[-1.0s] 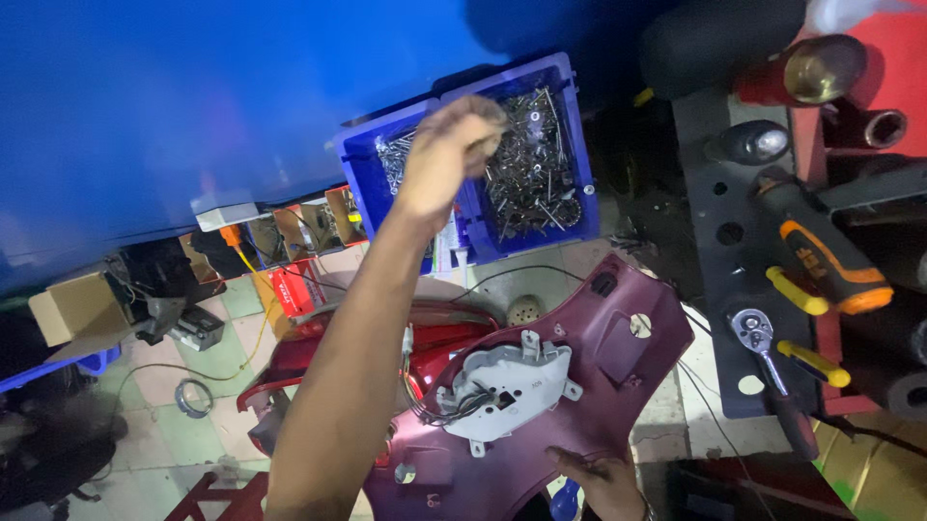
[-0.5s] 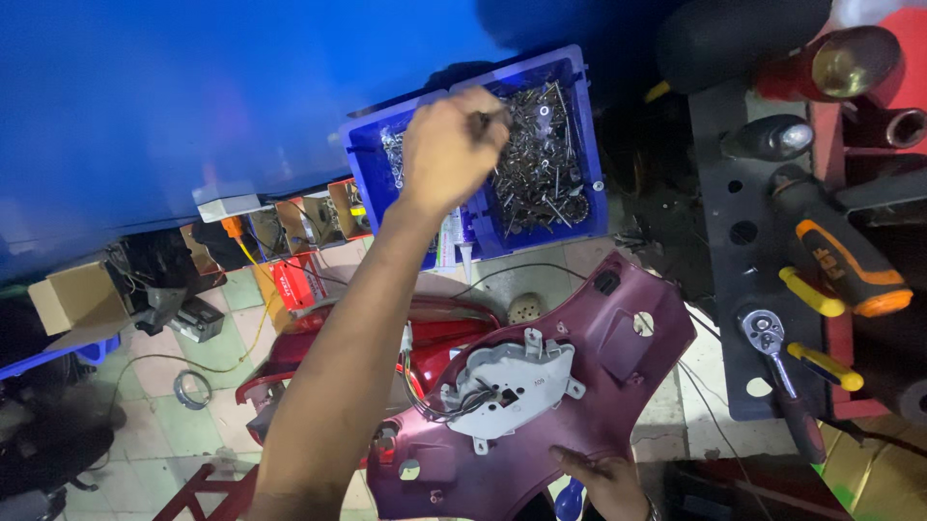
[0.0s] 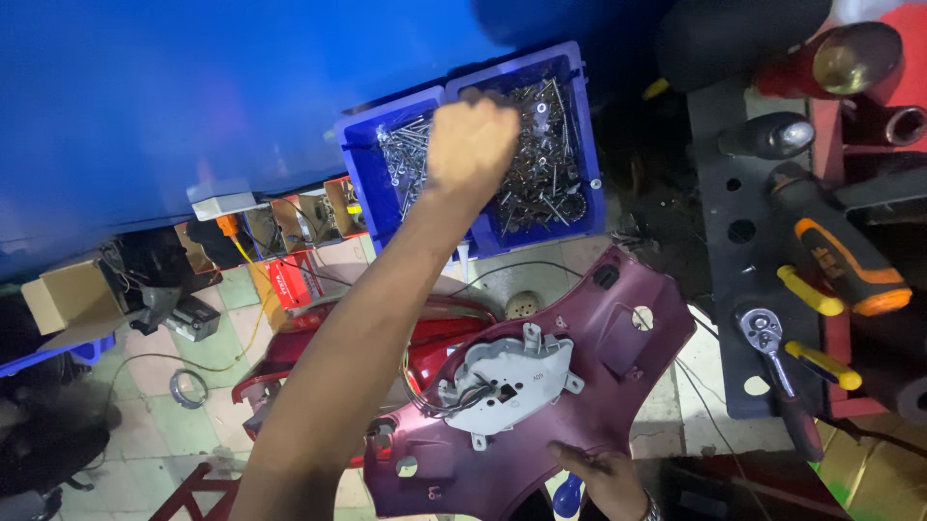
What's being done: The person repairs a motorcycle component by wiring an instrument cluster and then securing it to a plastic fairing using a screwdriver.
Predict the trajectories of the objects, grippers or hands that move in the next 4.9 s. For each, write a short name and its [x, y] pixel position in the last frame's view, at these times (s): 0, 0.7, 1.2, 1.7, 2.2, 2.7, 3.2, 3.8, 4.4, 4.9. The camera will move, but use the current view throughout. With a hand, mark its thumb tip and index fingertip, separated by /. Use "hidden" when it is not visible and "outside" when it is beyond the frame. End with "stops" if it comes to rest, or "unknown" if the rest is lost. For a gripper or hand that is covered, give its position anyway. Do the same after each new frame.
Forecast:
left hand: [512, 131]/[513, 133] [490, 125]/[502, 113] [506, 135]/[542, 127] [506, 139]/[501, 145] [508, 159]/[507, 164] [517, 146]/[513, 152] [499, 151]/[497, 159] [494, 151]/[509, 145] [506, 166]/[512, 169] [516, 158]/[529, 161]

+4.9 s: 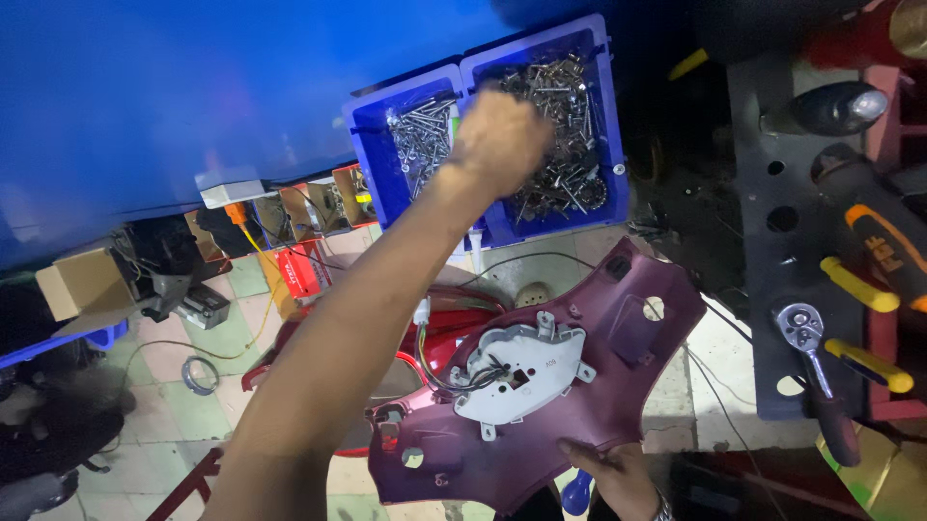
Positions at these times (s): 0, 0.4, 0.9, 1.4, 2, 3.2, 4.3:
maroon plastic fairing with white instrument cluster: [552, 391] [553, 392] [554, 390] [555, 390] [561, 394] outside outside
blue-handled screwdriver: [577, 492] [577, 495] [579, 491] [583, 492] [592, 499] outside outside
small metal screws: hidden hidden hidden hidden [543, 176] outside outside
left hand: [532, 141]/[546, 145] [528, 158]/[552, 154] [537, 137]/[538, 139] [547, 141]/[532, 128] [546, 188]/[555, 175] outside outside
right hand: [567, 452]/[567, 440] [570, 453]/[566, 439] [567, 451]/[567, 452] [571, 451]/[570, 441] [578, 457]/[580, 462] outside outside

